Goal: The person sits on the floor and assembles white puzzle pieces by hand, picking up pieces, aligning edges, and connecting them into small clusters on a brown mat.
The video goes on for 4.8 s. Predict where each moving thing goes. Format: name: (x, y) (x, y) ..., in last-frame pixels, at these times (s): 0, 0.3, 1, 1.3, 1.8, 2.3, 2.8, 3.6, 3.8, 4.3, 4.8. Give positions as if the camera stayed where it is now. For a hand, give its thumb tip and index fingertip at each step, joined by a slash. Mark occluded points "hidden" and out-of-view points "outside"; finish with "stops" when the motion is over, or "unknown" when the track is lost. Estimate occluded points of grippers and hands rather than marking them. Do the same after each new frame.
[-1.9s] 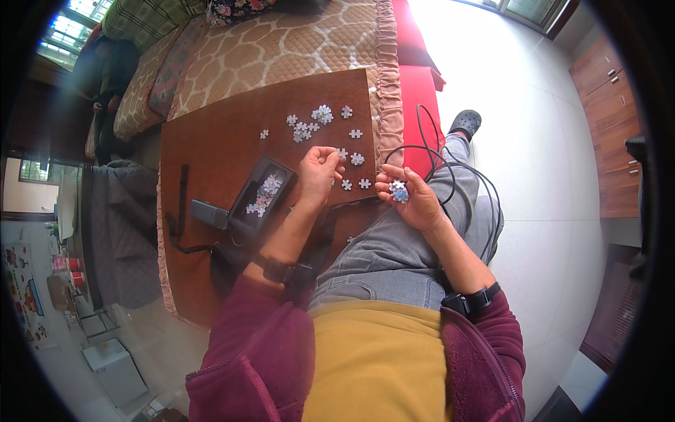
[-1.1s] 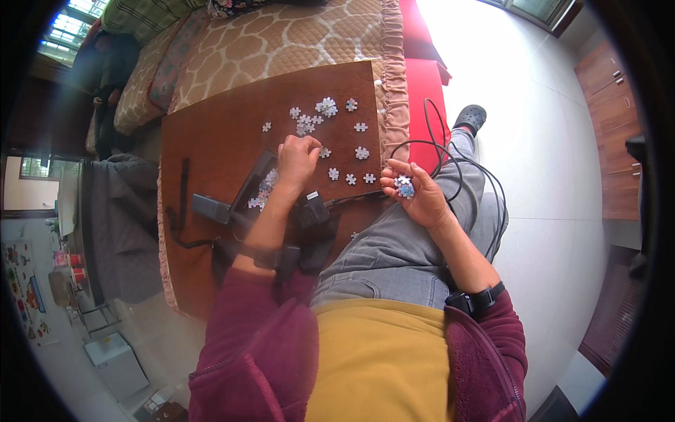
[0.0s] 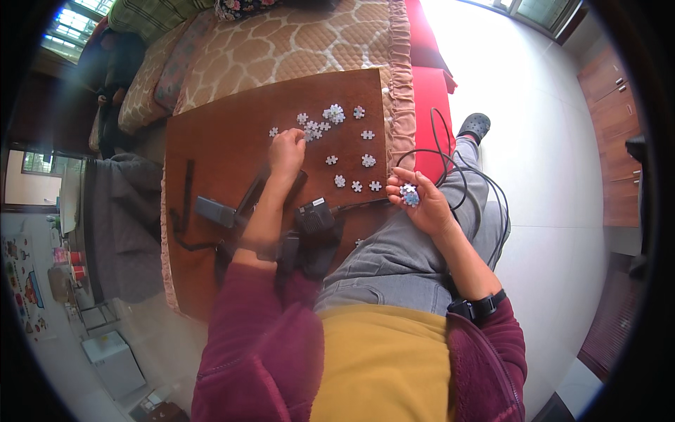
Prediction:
white puzzle piece: hidden (307, 134) (327, 141) (345, 162) (350, 165) (351, 166) (342, 162) (352, 162) (364, 158) (367, 136) (368, 137)
left hand: (305, 141)/(302, 135) (313, 142)/(303, 132) (321, 142)/(327, 142) (332, 159)/(350, 155) (336, 161)/(354, 159) (338, 162)/(356, 160) (335, 159)/(343, 154) (345, 153)/(343, 148) (362, 147)/(361, 142) (362, 131)/(361, 125) (329, 129)/(331, 119)

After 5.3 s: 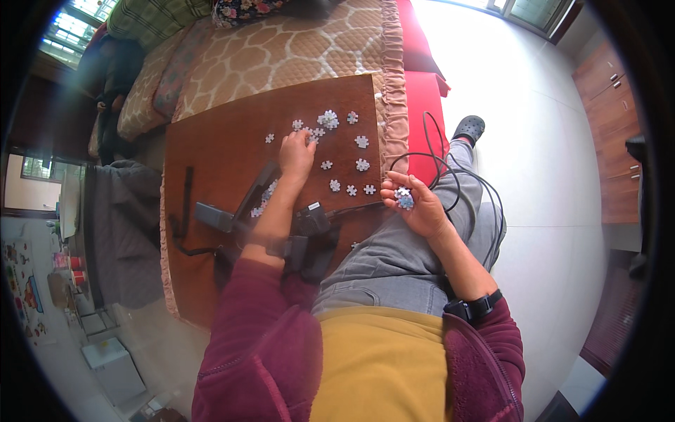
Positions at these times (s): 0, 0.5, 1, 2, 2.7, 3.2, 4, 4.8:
white puzzle piece: (310, 135) (307, 137) (336, 159) (340, 163) (330, 172) (351, 189) stops
left hand: (313, 143)/(308, 136) (315, 144)/(307, 140) (333, 161)/(334, 150) (340, 167)/(340, 155) (327, 177)/(325, 169) (349, 196)/(350, 186) (304, 147)/(298, 142) (312, 142)/(307, 146)

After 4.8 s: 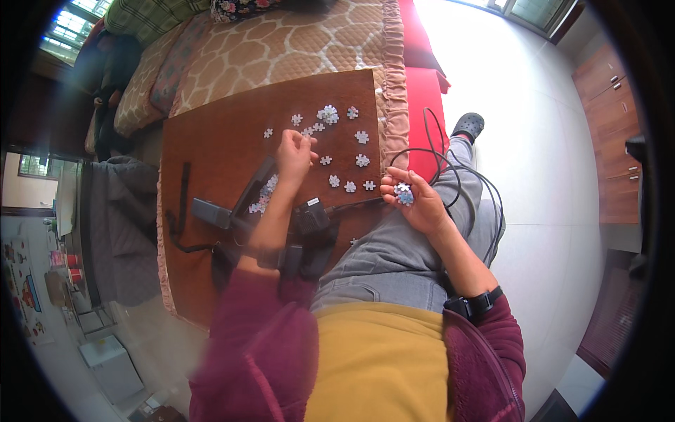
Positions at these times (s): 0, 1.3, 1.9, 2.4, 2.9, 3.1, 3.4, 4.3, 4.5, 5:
white puzzle piece: (309, 138) (347, 163) (341, 166) (343, 167) (324, 157) stops
white puzzle piece: hidden (305, 134) (305, 134) (305, 134) (305, 134) (305, 134) (305, 134) (306, 133) (308, 135) (329, 154)
left hand: (311, 137)/(306, 141) (350, 168)/(346, 154) (349, 168)/(338, 163) (349, 168)/(338, 162) (322, 159)/(320, 152) (325, 161)/(322, 153) (317, 157)/(314, 145) (308, 138)/(303, 129) (310, 140)/(307, 131) (333, 156)/(326, 144)

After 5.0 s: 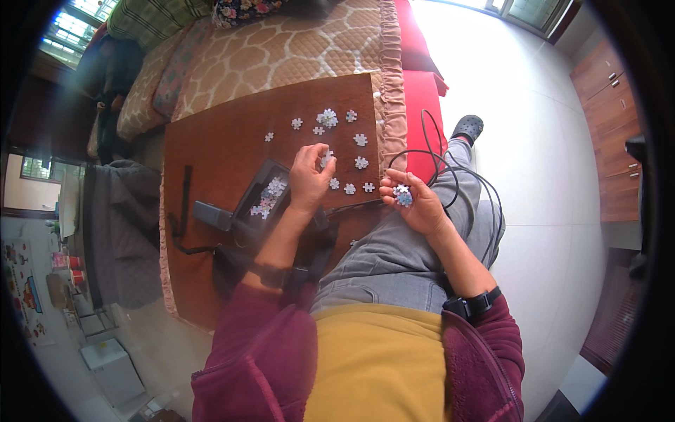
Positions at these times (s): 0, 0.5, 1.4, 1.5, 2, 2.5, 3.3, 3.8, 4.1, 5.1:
white puzzle piece: (328, 156) (340, 164) (357, 158) (363, 160) stops
white puzzle piece: (313, 146) (313, 153) (313, 153) (313, 153) (313, 153) (314, 153) (336, 154) (340, 164) stops
left hand: (332, 159)/(326, 147) (349, 168)/(336, 161) (364, 163)/(354, 153) (371, 165)/(362, 153) (296, 145)/(293, 141) (314, 154)/(309, 148) (338, 155)/(338, 146) (334, 163)/(342, 163) (341, 168)/(342, 165) (339, 170)/(340, 159)

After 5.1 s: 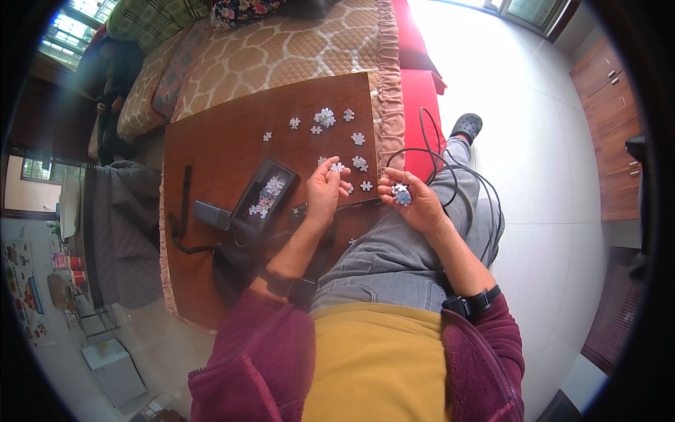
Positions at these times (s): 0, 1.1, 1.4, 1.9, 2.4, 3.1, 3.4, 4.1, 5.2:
white puzzle piece: (337, 167) (349, 187) stops
white puzzle piece: (316, 130) (316, 130) (316, 130) (316, 130) (325, 144) (337, 164) (337, 164) (332, 165) (363, 173)
left hand: (337, 169)/(339, 158) (347, 189)/(341, 186) (320, 158)/(317, 157) (319, 131)/(311, 125) (321, 146)/(320, 146) (334, 164)/(336, 159) (334, 164)/(335, 160) (335, 168)/(337, 165) (359, 168)/(362, 170)

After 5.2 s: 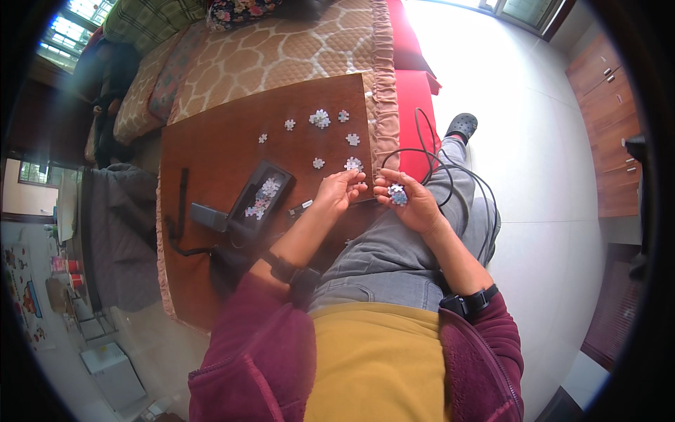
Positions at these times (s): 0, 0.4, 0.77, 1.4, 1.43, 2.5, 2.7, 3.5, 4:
white puzzle piece: hidden hidden hidden (315, 119) (315, 119) (336, 156) (336, 156) (333, 158) (330, 161)
left hand: (354, 168)/(357, 171) (346, 162)/(347, 166) (313, 127)/(310, 127) (315, 124)/(312, 122) (314, 126)/(312, 124) (332, 161)/(332, 151) (332, 159)/(331, 151) (328, 160)/(329, 152) (326, 158)/(334, 153)

